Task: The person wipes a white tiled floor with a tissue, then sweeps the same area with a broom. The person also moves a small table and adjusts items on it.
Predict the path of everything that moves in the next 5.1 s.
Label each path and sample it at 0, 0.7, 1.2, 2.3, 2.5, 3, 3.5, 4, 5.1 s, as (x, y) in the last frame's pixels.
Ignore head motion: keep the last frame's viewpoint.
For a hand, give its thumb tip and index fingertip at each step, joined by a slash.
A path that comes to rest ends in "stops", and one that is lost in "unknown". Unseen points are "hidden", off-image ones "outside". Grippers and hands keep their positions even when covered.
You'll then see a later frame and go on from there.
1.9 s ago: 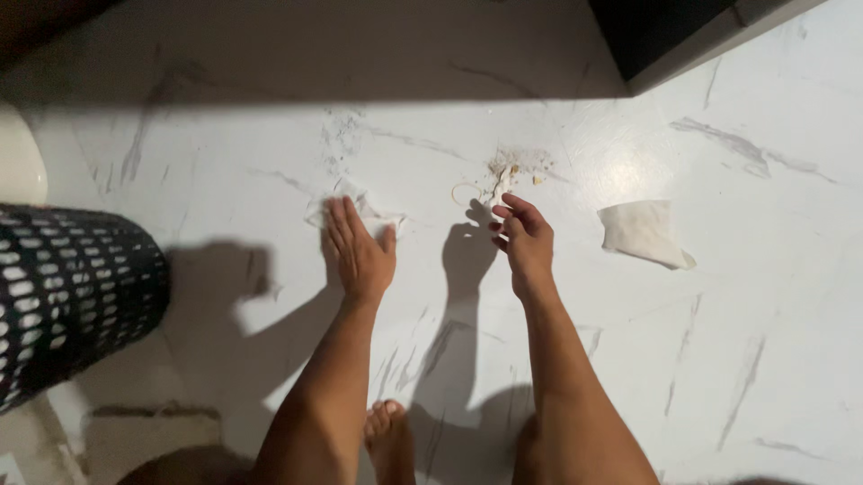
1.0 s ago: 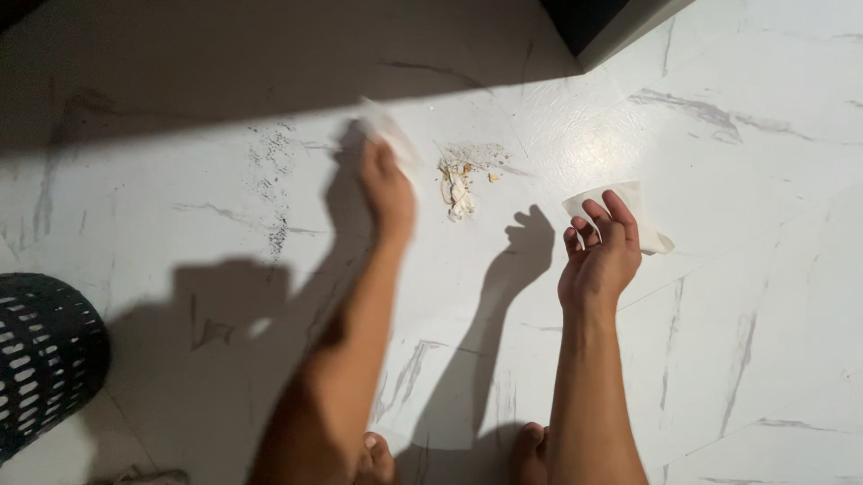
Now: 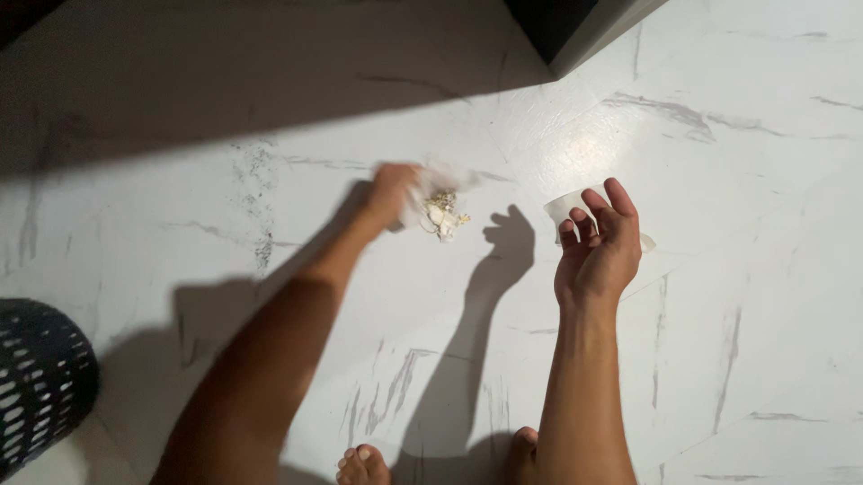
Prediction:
crumpled white tissue: (434, 182) (437, 183) (459, 210) (436, 199) (436, 202) (447, 216) (415, 219) (391, 186) (317, 188)
folded white tissue: (583, 213) (583, 213) (583, 213) (583, 213) (583, 213) (583, 213) (583, 213) (621, 210) (469, 148)
left hand: (411, 174)/(425, 165) (427, 212)/(445, 193) (483, 253)/(489, 226) (459, 229)/(462, 197) (449, 227)/(464, 197) (430, 230)/(451, 217) (413, 195)/(414, 187) (388, 159)/(389, 148) (314, 161)/(320, 149)
right hand: (611, 212)/(609, 183) (612, 211)/(603, 180) (604, 212)/(593, 181) (602, 208)/(587, 177) (603, 205)/(589, 174) (595, 203)/(581, 173) (598, 222)/(596, 204) (640, 221)/(632, 224) (506, 153)/(497, 147)

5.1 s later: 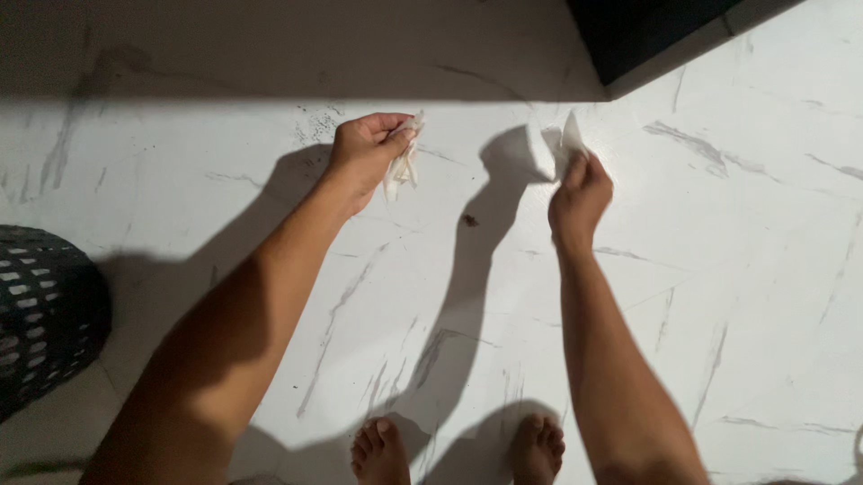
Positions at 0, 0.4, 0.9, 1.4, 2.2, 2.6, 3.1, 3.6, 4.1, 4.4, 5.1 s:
crumpled white tissue: (403, 159) (411, 163) (428, 163) (423, 168) (417, 161) (420, 166) (438, 170) (489, 166) (479, 180) (488, 187) hidden
folded white tissue: (566, 144) (475, 168) (474, 216) (466, 219) (456, 160) (468, 229) (489, 225) (504, 200) (517, 175) (521, 184) (591, 174)
left hand: (410, 132)/(413, 123) (419, 137)/(422, 130) (437, 141)/(440, 133) (434, 144)/(436, 138) (418, 143)/(421, 133) (428, 148)/(429, 140) (448, 146)/(450, 138) (493, 160)/(494, 148) (463, 177)/(482, 172) (477, 192)/(490, 185) (428, 163)/(446, 139)
right hand: (575, 156)/(562, 151) (480, 188)/(470, 175) (489, 247)/(460, 218) (470, 230)/(462, 216) (472, 152)/(453, 162) (478, 239)/(463, 226) (492, 228)/(485, 220) (485, 215)/(482, 204) (483, 189)/(483, 173) (494, 197)/(480, 183) (584, 176)/(577, 165)

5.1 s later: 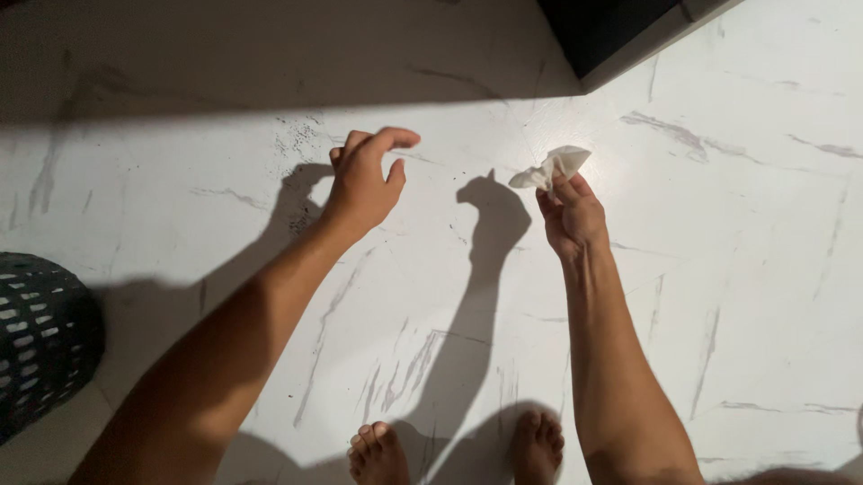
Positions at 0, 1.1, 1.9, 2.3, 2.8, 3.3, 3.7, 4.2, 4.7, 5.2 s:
folded white tissue: (553, 167) outside hidden hidden hidden hidden hidden outside outside outside
right hand: (558, 170)/(552, 160) outside unknown

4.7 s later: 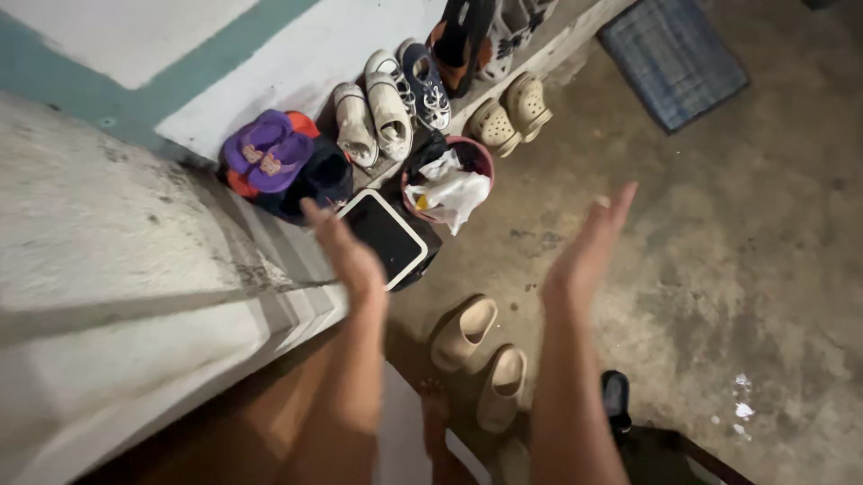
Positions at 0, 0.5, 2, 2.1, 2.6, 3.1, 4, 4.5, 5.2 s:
left hand: (332, 218)/(310, 203) outside/(557, 373) outside outside outside outside outside outside outside
right hand: (580, 211)/(586, 189) (455, 348)/(457, 297) outside outside unknown

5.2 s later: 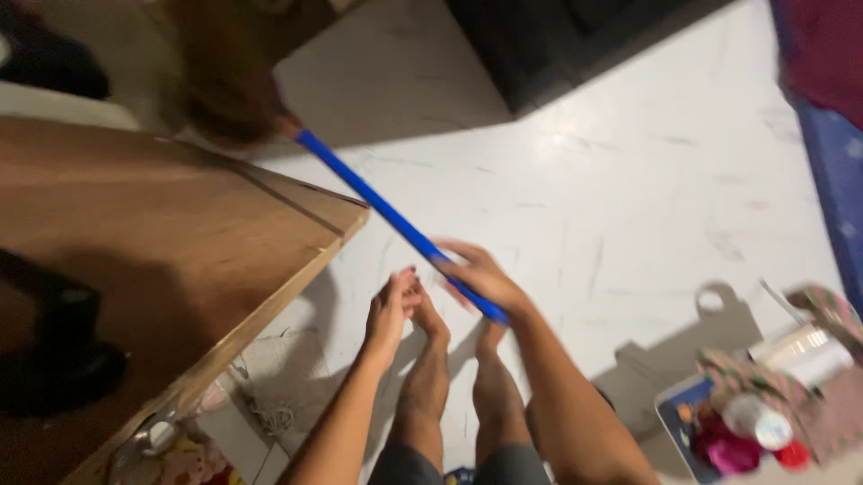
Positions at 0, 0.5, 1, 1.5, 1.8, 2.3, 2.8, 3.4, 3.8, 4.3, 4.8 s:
straw broom with blue handle: (330, 162) (580, 355) (372, 147) (502, 192) (309, 112) (424, 234) (294, 72) (439, 147) outside hidden hidden
left hand: (394, 275)/(413, 270) (433, 260)/(446, 257) (394, 224)/(412, 212) (439, 220)/(450, 205) (389, 264)/(400, 244) (447, 303)/(446, 296) (457, 264)/(451, 255) (443, 251)/(436, 238) (393, 119)/(332, 99) unknown
right hand: (443, 267)/(434, 249) (568, 395)/(559, 401) (476, 245)/(468, 232) (516, 206)/(518, 223) (458, 169)/(459, 186) (574, 256)/(565, 247) (392, 98)/(385, 84) (485, 222)/(472, 195) (348, 63)/(333, 34) outside unknown

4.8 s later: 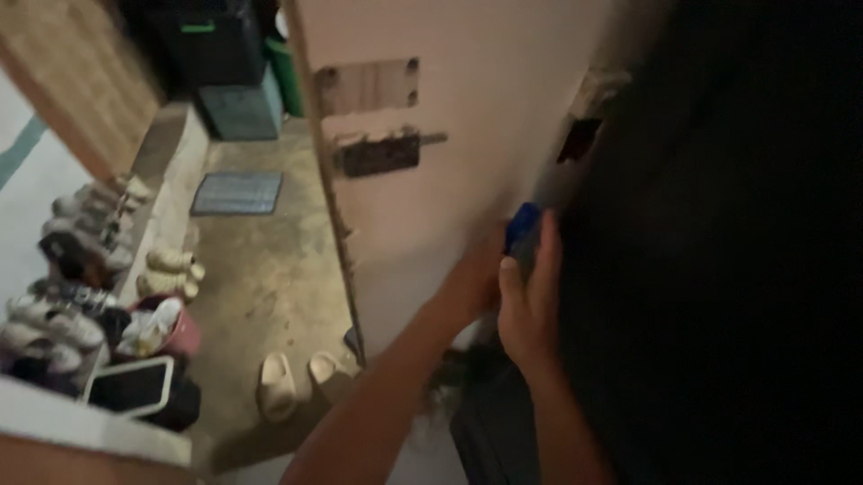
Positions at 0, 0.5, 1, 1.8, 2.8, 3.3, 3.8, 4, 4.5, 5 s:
straw broom with blue handle: (512, 249) (483, 299) (498, 233) (540, 335) outside (537, 465) (587, 330) (570, 318) (576, 313) (576, 308)
left hand: (522, 269)/(518, 226) (545, 227)/(554, 191) (576, 198)/(573, 162) (626, 310)/(646, 272) (474, 455)/(475, 449) outside (608, 356)/(618, 350) (623, 335)/(633, 329) (625, 326)/(635, 321) (602, 354)/(615, 349)
right hand: (509, 256)/(547, 215) (517, 178)/(571, 159) (548, 84)/(580, 58) (616, 270)/(644, 259) outside (540, 435)/(557, 416) (655, 277)/(701, 253) (664, 247)/(707, 212) (666, 232)/(706, 206) (649, 233)/(700, 224)

